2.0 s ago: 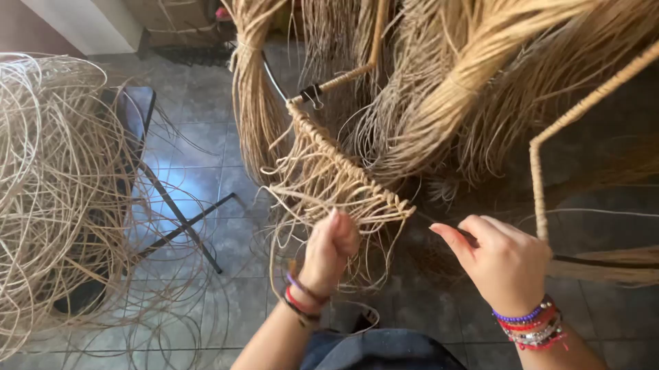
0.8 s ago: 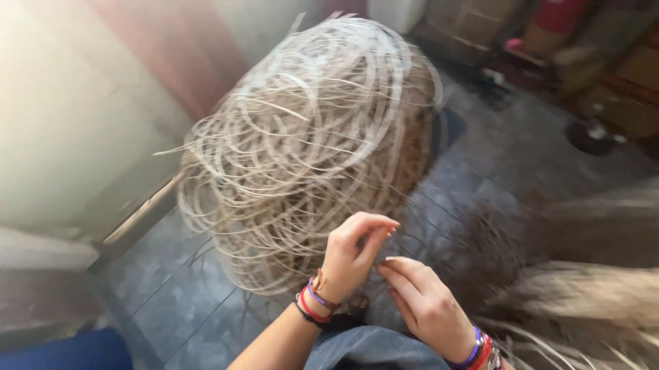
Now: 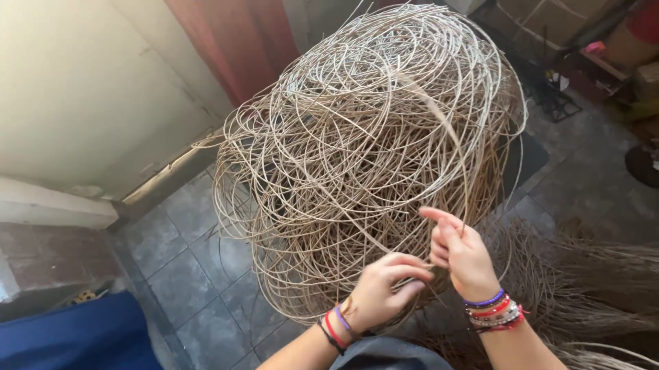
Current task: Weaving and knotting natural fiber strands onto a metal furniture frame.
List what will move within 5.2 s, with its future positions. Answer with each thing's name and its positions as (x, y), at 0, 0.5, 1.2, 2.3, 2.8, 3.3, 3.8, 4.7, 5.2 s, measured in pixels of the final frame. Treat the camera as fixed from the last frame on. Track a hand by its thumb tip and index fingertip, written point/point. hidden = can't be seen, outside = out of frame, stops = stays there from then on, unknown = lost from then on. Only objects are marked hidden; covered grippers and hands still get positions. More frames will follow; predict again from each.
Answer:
tan fiber strand: (432, 267) (460, 368) (506, 359) outside outside outside outside outside outside
left hand: (424, 282)/(431, 280) (420, 286)/(427, 304) outside (461, 280)/(475, 294) outside outside outside outside outside
right hand: (439, 220)/(420, 212) (515, 288)/(491, 305) (516, 339)/(495, 312) outside outside outside outside outside outside

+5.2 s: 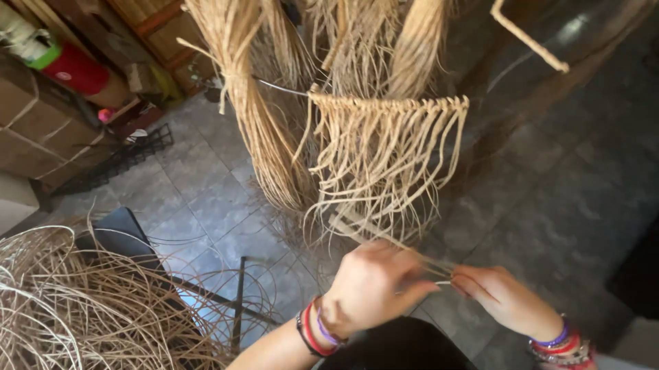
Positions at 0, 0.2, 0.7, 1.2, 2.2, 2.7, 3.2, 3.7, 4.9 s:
tan fiber strand: (438, 267) (460, 273) (493, 273) (511, 243) (495, 191) (528, 165) (503, 155) (496, 77) (506, 114)
left hand: (438, 287)/(417, 272) (464, 292)/(441, 282) (462, 288)/(451, 223) (441, 255)/(420, 214) (437, 217)/(436, 222) (509, 184)/(510, 172) (488, 170)/(485, 164) (495, 140)/(487, 109) (551, 161)/(539, 168)
right hand: (454, 279)/(449, 288) (460, 285)/(461, 294) (520, 287)/(512, 284) (565, 251)/(554, 247) (524, 187)/(527, 193) (543, 166)/(560, 168) (523, 151)/(531, 154) (508, 74)/(501, 72) (525, 137)/(499, 135)

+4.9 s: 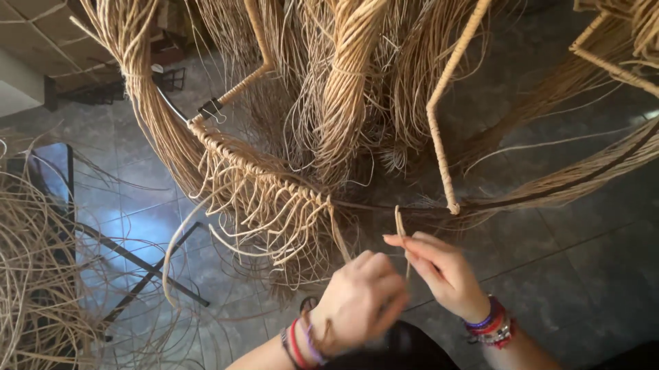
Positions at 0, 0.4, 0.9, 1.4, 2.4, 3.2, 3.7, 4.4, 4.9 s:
tan fiber strand: (399, 221) (421, 209) (409, 221) (410, 220) (411, 218) (415, 219) (395, 224) (368, 225) (365, 225)
left hand: (409, 295)/(398, 296) (415, 202)/(403, 200) (395, 284)/(403, 278) (401, 227)/(401, 228) (428, 252)/(434, 221) (402, 263)/(401, 262) (379, 261)/(380, 226) (326, 158)/(328, 199) (311, 147)/(322, 186)
right hand: (408, 253)/(388, 238) (425, 232)/(432, 219) (421, 236)/(409, 244) (418, 235)/(413, 233) (423, 241)/(412, 240) (425, 242)/(412, 240) (398, 242)/(388, 243) (382, 241)/(369, 239) (377, 244)/(366, 242)

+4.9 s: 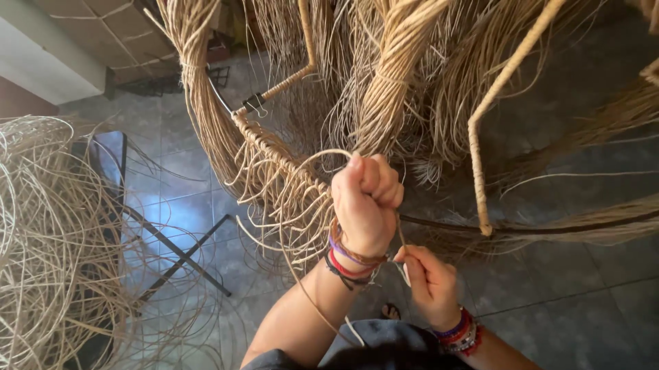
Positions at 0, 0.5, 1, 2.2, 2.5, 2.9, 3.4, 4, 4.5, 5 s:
tan fiber strand: (401, 238) (384, 248) (386, 245) hidden hidden hidden hidden hidden hidden hidden
tan fiber strand: hidden hidden hidden hidden hidden (22, 275) (87, 291) (78, 258) (120, 280) (119, 274)
left hand: (357, 156)/(363, 196) (366, 260)/(374, 282) (360, 259)/(361, 290) (14, 293)/(29, 287) outside (18, 285)/(24, 286) (21, 283)/(61, 260) (99, 274)/(111, 262) (144, 289)/(146, 309) (129, 276)/(132, 301)
right hand: (409, 258)/(398, 255) (395, 298)/(404, 295) (414, 230)/(427, 230) (53, 318)/(26, 312) (2, 318)/outside (38, 281)/(41, 261) (72, 268)/(76, 282) (63, 251)/(74, 263) (80, 243)/(81, 253) (91, 245)/(106, 253)

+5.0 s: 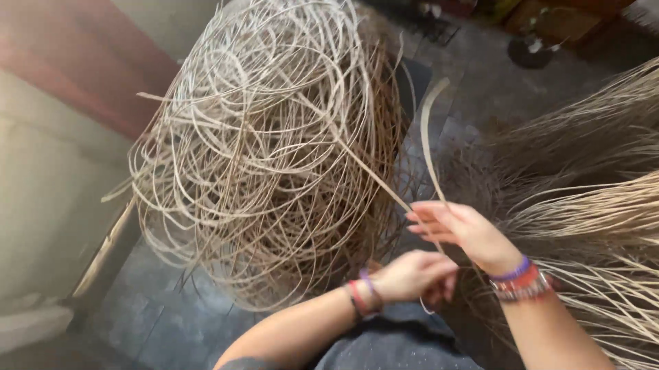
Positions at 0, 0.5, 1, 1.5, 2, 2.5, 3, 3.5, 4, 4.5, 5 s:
tan fiber strand: (443, 252) (425, 225) (431, 231) (447, 253) (498, 300) outside outside outside outside outside outside
left hand: (458, 264)/(449, 290) (436, 238)/(438, 265) (439, 238)/(442, 271) (435, 225)/(441, 239) (496, 273)/(513, 277) outside outside outside outside outside outside
right hand: (435, 206)/(412, 208) (440, 217)/(419, 213) (438, 223)/(417, 218) (443, 248)/(427, 257) (494, 292)/(476, 279) outside outside outside outside outside outside

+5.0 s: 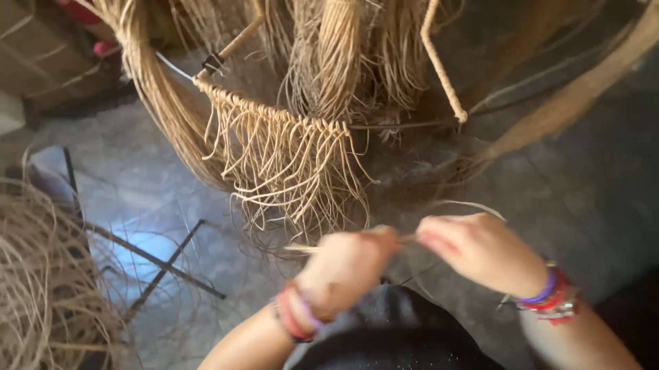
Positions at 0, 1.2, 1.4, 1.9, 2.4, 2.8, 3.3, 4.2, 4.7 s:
tan fiber strand: (409, 238) (374, 222) (359, 233) (363, 217) (369, 207) (385, 173) (370, 136) (409, 146) (405, 147)
left hand: (381, 248)/(378, 255) (300, 260)/(310, 254) (332, 274)/(320, 219) (313, 230)/(310, 241) (316, 218)/(320, 233) (339, 202)/(348, 184) (390, 158)/(377, 132) (402, 132)/(392, 115) (420, 183)/(409, 171)
right hand: (422, 240)/(428, 247) (417, 209)/(424, 223) (386, 225)/(390, 232) (403, 205)/(396, 213) (418, 205)/(429, 214) (436, 159)/(419, 159) (393, 136)/(380, 120) (412, 161)/(410, 152) (415, 166)/(409, 178)

